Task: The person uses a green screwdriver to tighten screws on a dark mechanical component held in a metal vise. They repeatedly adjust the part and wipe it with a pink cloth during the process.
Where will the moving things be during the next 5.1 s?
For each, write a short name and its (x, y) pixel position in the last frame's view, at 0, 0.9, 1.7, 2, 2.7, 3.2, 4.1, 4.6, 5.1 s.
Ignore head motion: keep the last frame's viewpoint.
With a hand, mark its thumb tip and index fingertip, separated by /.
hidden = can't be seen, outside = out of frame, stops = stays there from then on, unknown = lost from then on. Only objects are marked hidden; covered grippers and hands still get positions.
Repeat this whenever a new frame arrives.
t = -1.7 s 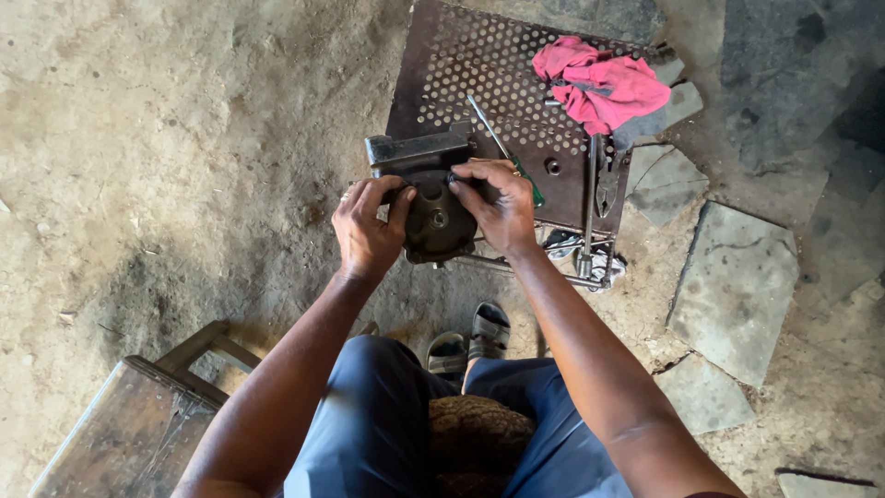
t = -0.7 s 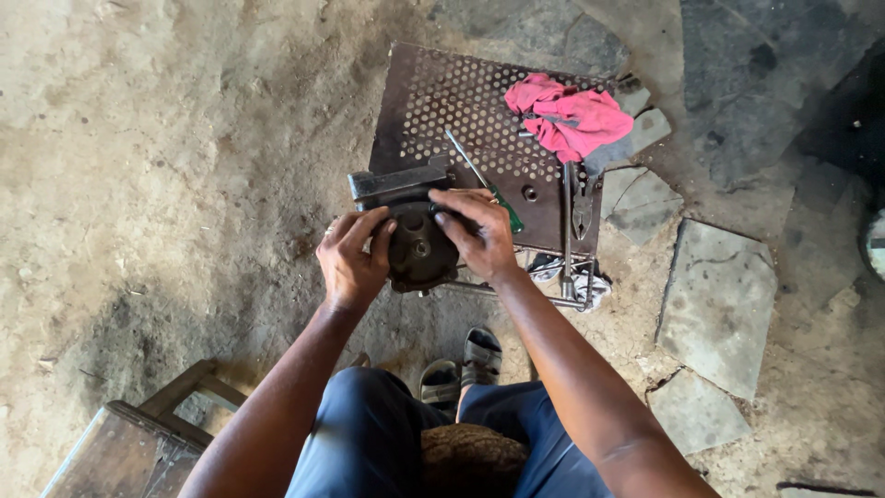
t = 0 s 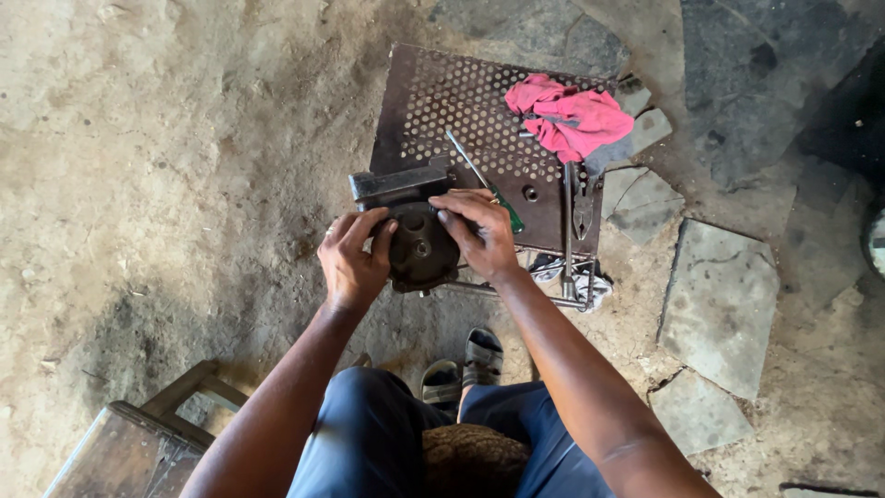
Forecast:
left hand: (390, 222)/(383, 210) (387, 224)/(390, 206) (385, 223)/(388, 203) (390, 221)/(383, 212) (387, 218)/(385, 208) (387, 220)/(387, 208) (387, 219)/(374, 204) (425, 273)/(407, 256) (412, 277)/(402, 263)
right hand: (442, 213)/(436, 200) (442, 211)/(440, 198) (441, 212)/(441, 198) (438, 215)/(437, 200) (438, 210)/(438, 198) (437, 210)/(439, 201) (459, 229)/(456, 219) (458, 257)/(454, 240) (445, 259)/(458, 250)

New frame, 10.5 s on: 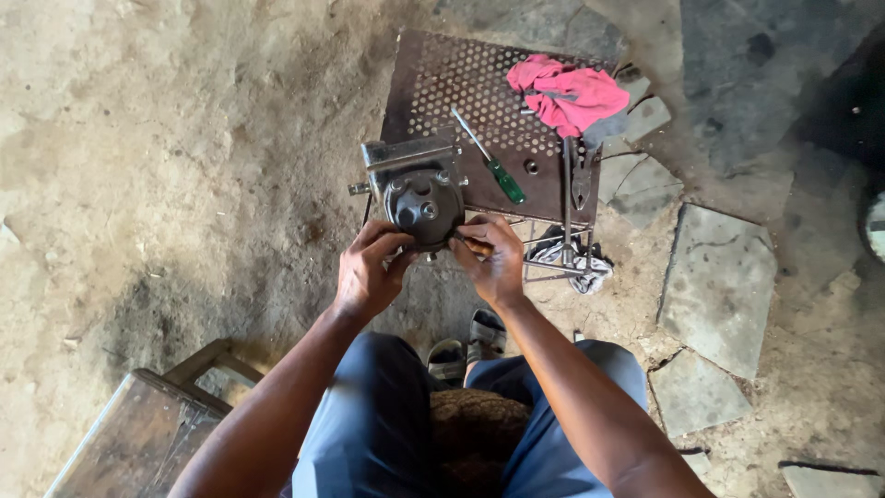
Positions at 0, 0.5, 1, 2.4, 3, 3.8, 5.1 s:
green-handled screwdriver: (489, 158) (489, 158) (489, 158) (489, 158) (489, 158) (489, 158) (542, 137)
right hand: (453, 243)/(458, 233) (450, 244)/(458, 235) (449, 243)/(454, 233) (454, 240)/(460, 231) (455, 238)/(456, 233) (457, 241)/(457, 229) (559, 128)/(583, 104)

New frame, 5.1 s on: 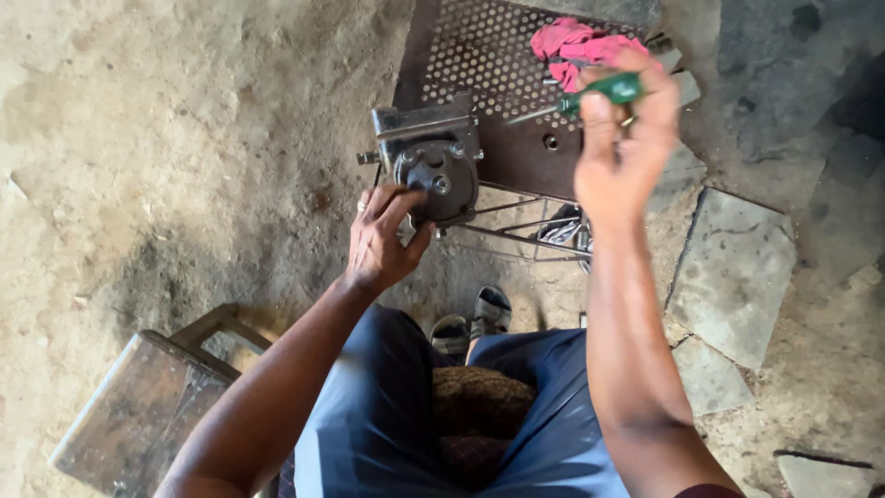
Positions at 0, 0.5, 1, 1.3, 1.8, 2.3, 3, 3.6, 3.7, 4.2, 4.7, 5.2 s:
green-handled screwdriver: (574, 104) (493, 146) (461, 145) (453, 160) (457, 158) (437, 154) (449, 166) (445, 160) (440, 156) (447, 161) stops
left hand: (427, 227)/(423, 196) (422, 229)/(426, 180) (422, 226)/(428, 177) (428, 231)/(409, 165) (428, 234)/(427, 178) (431, 232)/(421, 170) (431, 234)/(424, 175) stops
right hand: (592, 95)/(621, 67) (505, 134)/(528, 88) (464, 141)/(466, 98) (488, 109)/(461, 126) (483, 115)/(452, 99) (427, 124)/(426, 74) (471, 166)/(472, 130) (463, 151)/(469, 116) (457, 144)/(460, 109) (465, 153)/(475, 130) (449, 173)/(469, 137) (459, 168)/(470, 134)

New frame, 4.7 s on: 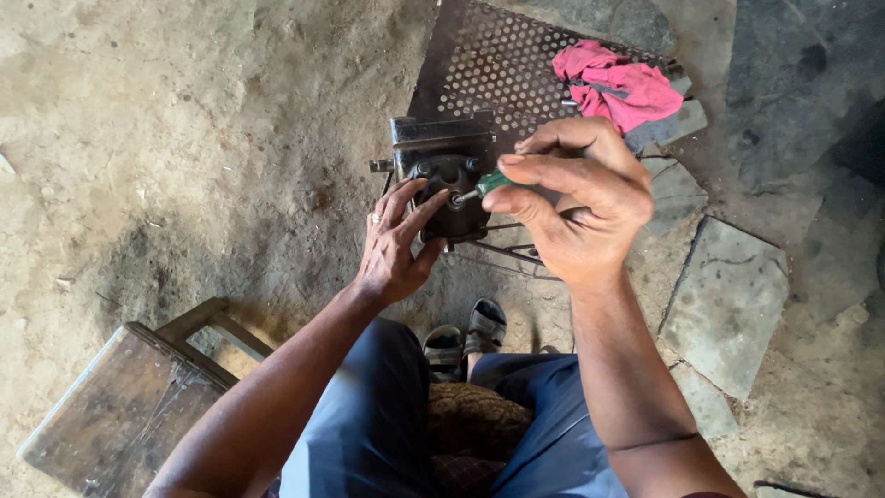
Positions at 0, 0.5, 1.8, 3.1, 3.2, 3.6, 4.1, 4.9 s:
green-handled screwdriver: (488, 185) (493, 183) (501, 180) (499, 172) (501, 171) (528, 168) (578, 98) (526, 141)
left hand: (440, 248)/(442, 193) (439, 246)/(442, 192) (439, 246)/(442, 194) (439, 244)/(442, 192) (439, 246)/(442, 193) (439, 249)/(430, 208) (442, 246)/(432, 234) (445, 247)/(436, 235)
right hand: (486, 193)/(512, 160) (498, 190)/(513, 157) (493, 202)/(516, 160) (489, 181)/(503, 145) (492, 179)/(509, 140) (523, 162)/(548, 129) (595, 114)/(604, 131) (575, 173)/(587, 150)

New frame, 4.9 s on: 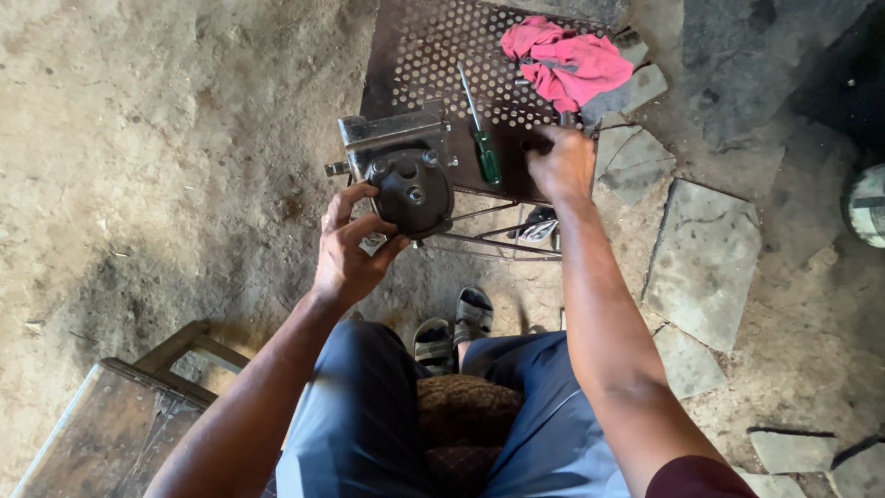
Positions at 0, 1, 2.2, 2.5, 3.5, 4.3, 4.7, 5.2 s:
left hand: (403, 244)/(391, 233) (388, 207)/(387, 192) (395, 200)/(391, 185) stops
right hand: (529, 151)/(538, 126) (417, 195)/(419, 173) (404, 206)/(404, 178) (403, 208)/(407, 182) (401, 207)/(406, 179) (404, 206)/(411, 181) (399, 206)/(414, 177) (400, 208)/(419, 181)

